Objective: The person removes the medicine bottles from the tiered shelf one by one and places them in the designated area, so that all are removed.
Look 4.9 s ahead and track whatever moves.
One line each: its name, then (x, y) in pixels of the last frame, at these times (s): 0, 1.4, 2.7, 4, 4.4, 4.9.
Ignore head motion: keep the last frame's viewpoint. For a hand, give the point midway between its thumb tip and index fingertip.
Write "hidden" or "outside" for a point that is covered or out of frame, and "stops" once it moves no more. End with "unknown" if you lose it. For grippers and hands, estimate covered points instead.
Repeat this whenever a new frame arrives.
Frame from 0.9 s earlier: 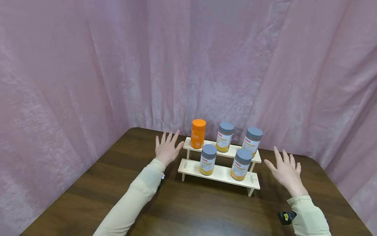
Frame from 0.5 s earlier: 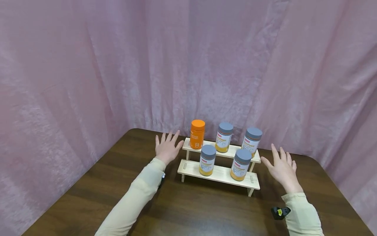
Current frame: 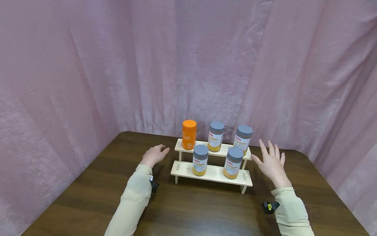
gray-lidded medicine bottle: (242, 140) (242, 139) (264, 142) (259, 163) stops
left hand: (166, 146) (176, 165) stops
right hand: (253, 147) (244, 139) (266, 142) (258, 161) stops

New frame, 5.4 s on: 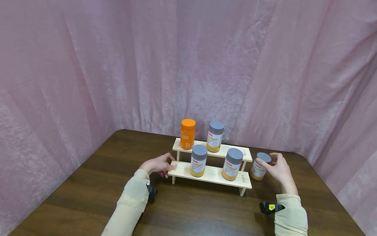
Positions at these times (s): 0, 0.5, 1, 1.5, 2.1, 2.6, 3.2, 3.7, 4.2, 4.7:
gray-lidded medicine bottle: (215, 136) (215, 136) (215, 136) (215, 136) (217, 137) (220, 138) (220, 138) (220, 139) (230, 133) (249, 135)
right hand: (262, 157) (257, 145) (237, 141) (222, 133) (219, 132) (218, 132) (219, 130) (219, 130) (236, 124) (256, 126)

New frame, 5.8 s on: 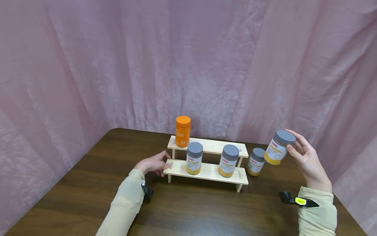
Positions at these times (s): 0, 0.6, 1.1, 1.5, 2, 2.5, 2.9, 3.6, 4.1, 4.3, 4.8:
gray-lidded medicine bottle: (279, 147) (283, 157) (281, 164) (280, 167) (279, 167) (279, 166) (277, 167) stops
right hand: (283, 138) (283, 147) (280, 155) (281, 158) (281, 160) (281, 159) (275, 158) (280, 150) (284, 142) (282, 139) (268, 138)

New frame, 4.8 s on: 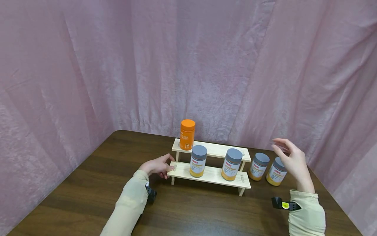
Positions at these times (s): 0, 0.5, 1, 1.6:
right hand: (270, 143) (252, 141) (237, 138) (224, 137)

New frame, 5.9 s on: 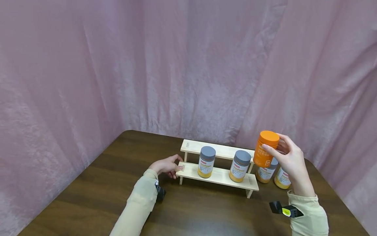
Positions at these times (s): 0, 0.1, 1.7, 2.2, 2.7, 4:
orange medicine bottle: hidden (267, 149) (324, 163) hidden hidden (315, 179)

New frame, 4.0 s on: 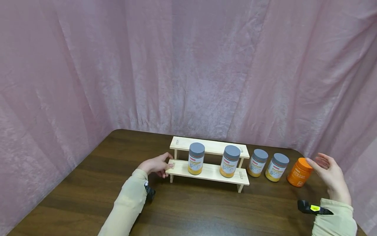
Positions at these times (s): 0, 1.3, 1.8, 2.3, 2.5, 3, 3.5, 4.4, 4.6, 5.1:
gray-lidded medicine bottle: (230, 161) (230, 161) (230, 161) (230, 161) (230, 161) (232, 162) (243, 158) (261, 163) (263, 165) (267, 169)
right hand: (310, 156) (283, 139) (259, 140) (237, 146) (230, 150) (229, 152) (242, 147) (259, 154) (262, 156) (266, 161)

